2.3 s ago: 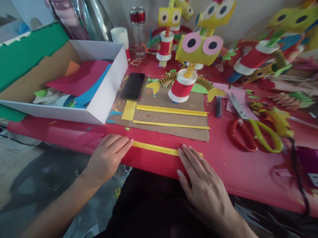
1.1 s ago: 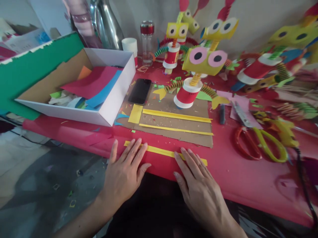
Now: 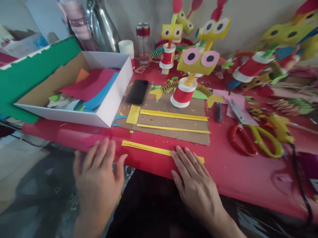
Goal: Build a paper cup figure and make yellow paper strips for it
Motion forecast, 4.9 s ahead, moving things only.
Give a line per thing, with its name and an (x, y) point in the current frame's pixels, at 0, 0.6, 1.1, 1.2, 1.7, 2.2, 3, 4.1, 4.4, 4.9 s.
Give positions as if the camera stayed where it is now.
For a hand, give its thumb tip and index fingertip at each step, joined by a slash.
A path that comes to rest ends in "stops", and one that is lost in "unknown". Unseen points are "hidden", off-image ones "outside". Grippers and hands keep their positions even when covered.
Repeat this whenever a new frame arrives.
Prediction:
folded yellow paper strip: (162, 151) (174, 153) (155, 159) (154, 158) (152, 157) (151, 168) (178, 169) (172, 153) (169, 150) (160, 147)
left hand: (130, 158)/(127, 143) (170, 153)/(173, 150) (178, 156)/(181, 159) (178, 155)/(183, 154) (171, 155)/(179, 153) (174, 161)/(173, 160) (181, 168)/(177, 169) (170, 153)/(172, 154) (163, 150)/(167, 152) (137, 146)/(139, 149)
right hand: (175, 170)/(172, 152) (201, 161)/(194, 154) (188, 157)/(186, 155) (188, 155)/(185, 152) (190, 161)/(186, 155) (188, 158)/(184, 164) (199, 155)/(194, 159) (187, 153)/(181, 154) (186, 153)/(179, 153) (190, 150)/(182, 151)

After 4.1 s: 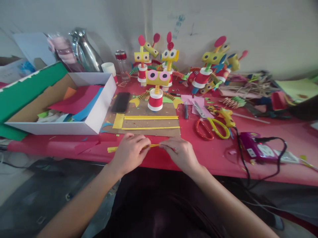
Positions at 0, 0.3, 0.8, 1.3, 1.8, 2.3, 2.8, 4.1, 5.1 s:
folded yellow paper strip: (150, 146) (148, 145) (141, 143) (149, 144) (151, 144) (147, 145) (145, 145) (138, 144) (139, 144)
left hand: (148, 146)/(150, 147) (143, 144)/(146, 146) (123, 145)/(125, 148) (143, 146)/(147, 141) (147, 148)/(151, 147) (142, 149)/(147, 145) (137, 149)/(143, 145) (119, 144)/(126, 141) (108, 151)/(123, 142)
right hand: (161, 145)/(158, 146) (161, 145)/(156, 146) (164, 142)/(159, 144) (162, 142)/(157, 143) (162, 146)/(158, 145) (158, 151)/(151, 146) (152, 152)/(146, 145) (148, 149)/(141, 145) (156, 149)/(146, 144)

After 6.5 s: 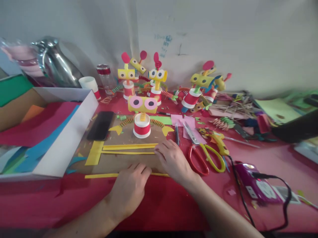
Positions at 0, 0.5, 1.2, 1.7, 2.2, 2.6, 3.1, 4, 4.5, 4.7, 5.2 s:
folded yellow paper strip: (130, 175) (146, 159) (147, 158) (148, 164) (124, 169) (123, 170) (126, 171) stops
yellow hot glue gun: (219, 142) (219, 142) (219, 142) (219, 142) (223, 138) (227, 134) (190, 174) (188, 177) (182, 179) (182, 178) (178, 175)
right hand: (157, 152)/(156, 154) (158, 155)/(159, 162) (164, 151)/(166, 159) (162, 161)/(159, 162) unknown

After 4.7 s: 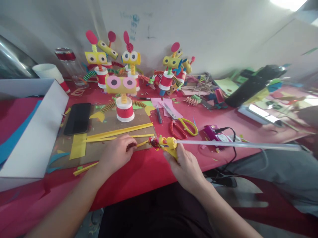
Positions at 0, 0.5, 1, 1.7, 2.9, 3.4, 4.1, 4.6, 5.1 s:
folded yellow paper strip: (118, 155) (117, 155) (117, 155) (116, 156) (133, 144) (135, 149) (125, 148) (127, 148) (128, 148)
yellow hot glue gun: (167, 145) (164, 143) (168, 143) (161, 144) (184, 121) (184, 121) (184, 121) (184, 121) (185, 118)
left hand: (134, 145)/(137, 147) (133, 145)/(137, 147) (134, 145)/(137, 148) (134, 145)/(137, 148) (135, 139)/(136, 141) (138, 145)/(138, 150) (131, 145)/(137, 143) (118, 151)/(124, 149) (120, 152)/(127, 148)
right hand: (167, 152)/(170, 153) (163, 152)/(165, 151) (170, 150)/(173, 147) (164, 152)/(166, 148) (143, 143)/(142, 139) (146, 141)/(147, 143) (149, 140)/(145, 141) (161, 137)/(152, 135) unknown

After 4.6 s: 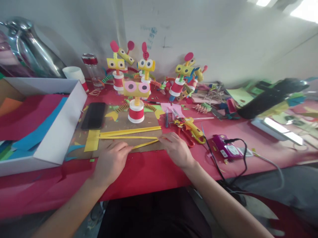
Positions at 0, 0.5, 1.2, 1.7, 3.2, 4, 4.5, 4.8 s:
yellow hot glue gun: (193, 128) (195, 125) (197, 121) (173, 151) (159, 151) (164, 149) (155, 150) (165, 148)

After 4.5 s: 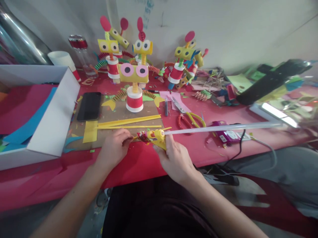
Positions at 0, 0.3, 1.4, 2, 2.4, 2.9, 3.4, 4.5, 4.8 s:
folded yellow paper strip: (134, 138) (135, 138) (135, 139) (134, 139) (136, 138) (138, 137) (141, 137) (142, 139) (142, 141)
yellow hot glue gun: (157, 138) (166, 135) (162, 134) (156, 136) (181, 126) (190, 117) (193, 119) stops
left hand: (131, 138)/(134, 141) (130, 138)/(134, 140) (131, 138)/(134, 141) (131, 138)/(134, 141) (131, 138)/(134, 140) (133, 139)/(137, 138) (133, 141)/(140, 138) (134, 139)/(137, 141) (132, 140)/(136, 141)
right hand: (160, 146)/(161, 136) (167, 145)/(170, 134) (163, 143)/(165, 133) (159, 145)/(161, 132) (177, 134)/(180, 128) (188, 119)/(190, 119) (156, 134)/(150, 136) (155, 134)/(153, 136) (157, 138)/(154, 142)

